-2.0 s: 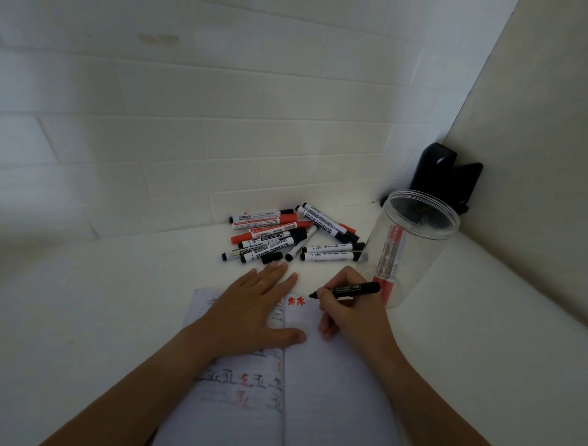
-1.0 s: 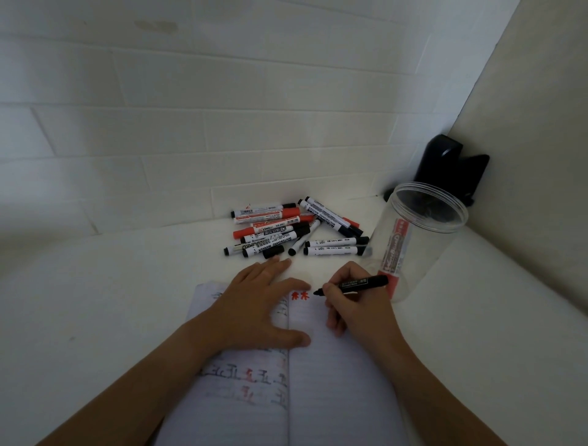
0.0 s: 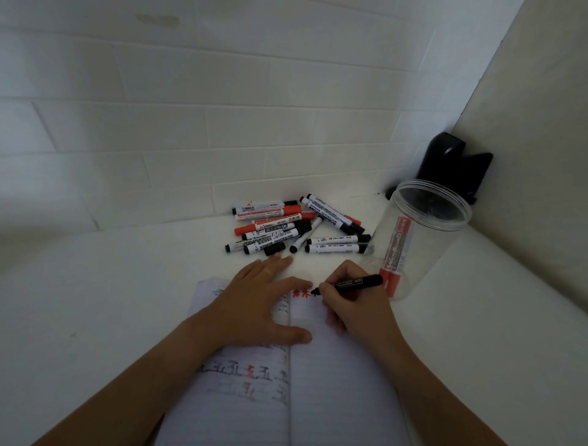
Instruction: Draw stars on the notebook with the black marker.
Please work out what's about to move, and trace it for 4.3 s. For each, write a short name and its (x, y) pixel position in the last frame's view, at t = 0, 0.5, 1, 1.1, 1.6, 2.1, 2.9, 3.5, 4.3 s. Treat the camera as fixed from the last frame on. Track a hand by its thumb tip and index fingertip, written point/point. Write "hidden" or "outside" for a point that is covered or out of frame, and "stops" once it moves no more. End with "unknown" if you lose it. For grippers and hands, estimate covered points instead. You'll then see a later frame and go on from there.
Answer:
all-black marker: (351, 285) (352, 284) (355, 282) (355, 281) (358, 282) (340, 281) (321, 291) (315, 297) (314, 294)
black cap of all-black marker: (275, 249) (275, 249) (275, 249) (275, 251) (275, 257) (281, 266) (289, 279) (293, 293) (290, 287)
left hand: (309, 336)/(313, 277) (309, 336)/(313, 276) (289, 274)/(285, 253) (280, 272)/(281, 249) (259, 269)/(272, 249) (264, 269)/(276, 258) (289, 278)/(298, 276) (300, 292)/(295, 291) (297, 289)/(299, 271)
right hand: (323, 284)/(331, 289) (326, 283)/(333, 289) (328, 280)/(333, 286) (327, 279)/(332, 285) (336, 274)/(340, 282) (339, 272)/(331, 272) (320, 290)/(317, 283) (307, 299)/(307, 294) (311, 296)/(305, 290)

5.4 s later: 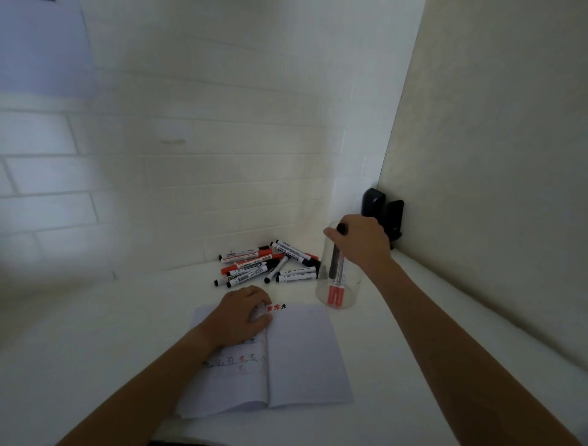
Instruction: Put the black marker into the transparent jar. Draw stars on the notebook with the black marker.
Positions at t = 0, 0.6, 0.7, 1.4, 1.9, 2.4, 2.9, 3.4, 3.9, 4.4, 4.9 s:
all-black marker: (337, 252) (326, 259) stops
white whiteboard marker with black ends: (297, 278) (297, 278) (297, 278) (295, 281) (275, 276) (273, 296) (273, 296) (274, 297) (290, 286) (311, 280) (317, 293)
black whiteboard marker cap: hidden hidden hidden hidden (261, 283) (264, 289) (266, 294) (264, 293) (265, 299) (265, 299) (259, 293)
left hand: (272, 314)/(271, 302) (267, 310)/(270, 299) (270, 310)/(271, 300) (272, 303)/(271, 301) (268, 295)/(269, 279) (270, 295)/(270, 296) (267, 293)/(266, 297) (264, 290)/(265, 297) (274, 311)/(277, 292) (277, 312)/(278, 294) (282, 321)/(279, 290)
right hand: (327, 226)/(343, 238) (306, 244)/(307, 241) (292, 267)/(290, 263) (292, 291)/(288, 276) (282, 276)/(285, 266) (272, 299)/(274, 297) (272, 297)/(274, 295) (268, 297)/(276, 298) (301, 279)/(290, 263) (300, 279)/(289, 288) (298, 291)/(303, 296)

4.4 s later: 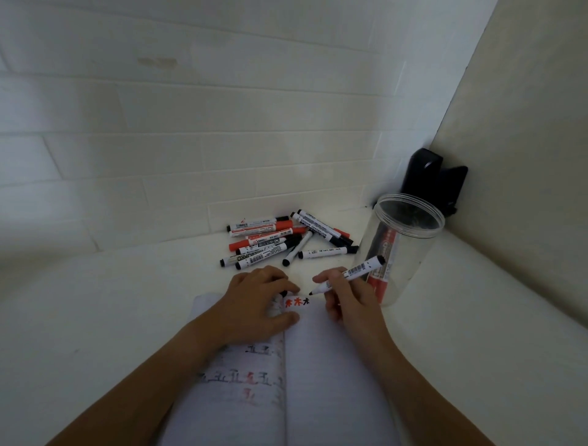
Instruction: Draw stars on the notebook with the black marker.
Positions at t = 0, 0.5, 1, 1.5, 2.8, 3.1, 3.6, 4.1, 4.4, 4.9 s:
white whiteboard marker with black ends: (348, 275) (354, 289) (351, 291) (351, 291) (353, 295) (357, 293) (334, 296) (334, 294) (331, 292) (313, 292)
black whiteboard marker cap: (284, 292) (276, 283) (276, 283) (276, 283) (276, 283) (280, 291) (277, 284) (288, 292) (285, 290) (276, 286)
left hand: (299, 313)/(299, 285) (306, 327)/(301, 278) (307, 328)/(301, 277) (307, 327)/(302, 277) (307, 326)/(300, 277) (281, 293)/(295, 276) (270, 279)/(282, 281) (304, 296)/(301, 288) (299, 294)/(296, 288) (294, 289)/(295, 286)
right hand: (332, 271)/(317, 281) (327, 285)/(334, 291) (325, 291)/(331, 298) (327, 291)/(333, 298) (325, 298)/(332, 303) (327, 291)/(333, 298) (307, 292)/(310, 289) (311, 288)/(308, 290) (333, 275)/(325, 287) (326, 282)/(323, 291)

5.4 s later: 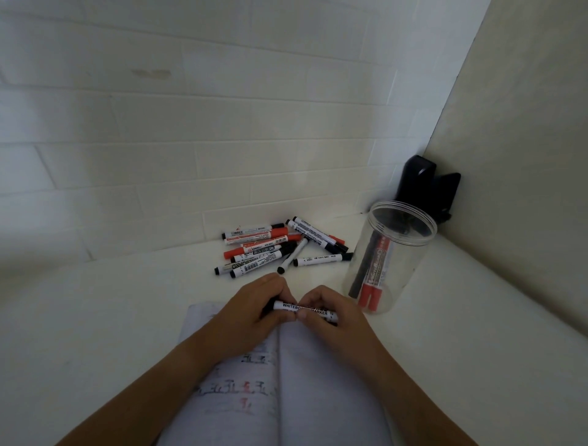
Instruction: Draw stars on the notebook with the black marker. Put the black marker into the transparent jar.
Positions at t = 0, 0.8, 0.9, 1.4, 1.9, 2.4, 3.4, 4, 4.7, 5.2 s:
white whiteboard marker with black ends: (306, 312) (335, 262) (369, 237) (420, 211) (390, 284) stops
black whiteboard marker cap: (269, 305) (298, 263) (324, 242) (372, 224) (364, 299) hidden hidden hidden (357, 298) (357, 298)
white whiteboard marker with black ends: (322, 259) (322, 259) (322, 259) (322, 259) (322, 259) (322, 259) (309, 282) (301, 290) (287, 296) (287, 296)
left hand: (299, 309)/(290, 306) (295, 311)/(291, 277) (295, 313)/(295, 297) (294, 316)/(294, 300) (294, 316)/(294, 298) (282, 291)/(284, 282) (307, 296)/(299, 288) (275, 288)/(274, 282) (290, 300)/(281, 306) (292, 300)/(282, 308)
right hand: (301, 311)/(301, 311) (342, 250)/(344, 255) (374, 218)/(375, 228) (419, 177)/(428, 175) (377, 220)/(390, 245) (359, 248)/(360, 224) (306, 300)/(307, 274) (309, 294)/(313, 286) (290, 306)/(296, 300) (287, 309)/(297, 303)

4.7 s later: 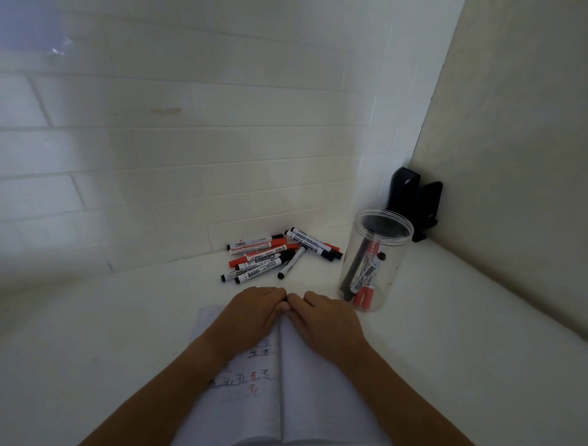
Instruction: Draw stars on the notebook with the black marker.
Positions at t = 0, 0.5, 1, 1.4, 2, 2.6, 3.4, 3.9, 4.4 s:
white whiteboard marker with black ends: (287, 298) (287, 298) (308, 285) (321, 280) (342, 294) stops
black whiteboard marker cap: hidden hidden (274, 289) (300, 294) stops
left hand: (288, 298)/(281, 306) (290, 299)/(282, 308) (276, 288)/(281, 283) (281, 303)/(284, 278) (311, 334)/(307, 290) (310, 341)/(305, 284) stops
right hand: (289, 305)/(294, 301) (286, 308)/(295, 303) (314, 287)/(310, 272) (331, 290)/(319, 272) (326, 284)/(325, 280) (323, 294)/(330, 301) (325, 297)/(330, 306) stops

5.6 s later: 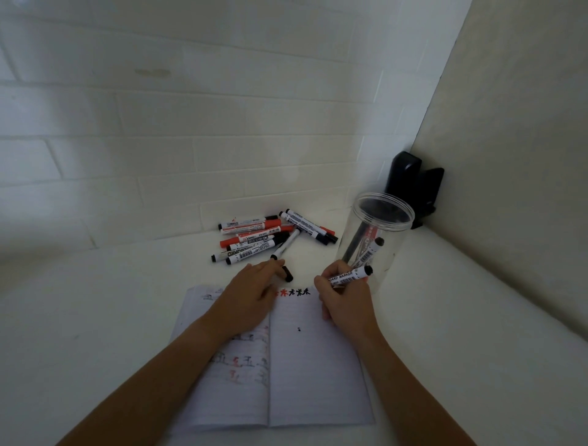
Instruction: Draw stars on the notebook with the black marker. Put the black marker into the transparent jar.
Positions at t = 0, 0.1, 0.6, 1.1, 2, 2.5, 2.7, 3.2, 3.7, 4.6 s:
white whiteboard marker with black ends: (346, 278) (344, 278) (343, 278) (342, 279) (321, 285) (298, 283) (297, 290) (294, 289) (296, 282) (397, 197)
black whiteboard marker cap: (286, 274) (286, 275) (276, 274) (266, 273) (282, 286) (266, 280) (264, 287) (262, 286) (264, 278) (378, 216)
left hand: (274, 285)/(288, 273) (271, 284)/(286, 277) (272, 277)/(284, 276) (268, 275)/(280, 257) (289, 288)/(293, 257) (282, 280)/(284, 278) (292, 294)/(293, 281) (287, 287)/(281, 288) (287, 289)/(276, 255) (295, 304)/(288, 286)
right hand: (321, 278)/(325, 285) (319, 276)/(323, 284) (317, 276)/(321, 284) (316, 275)/(320, 282) (296, 282)/(298, 282) (313, 274)/(311, 282) (297, 287)/(296, 289) (294, 289)/(295, 292) (306, 277)/(307, 275) (396, 184)/(403, 180)

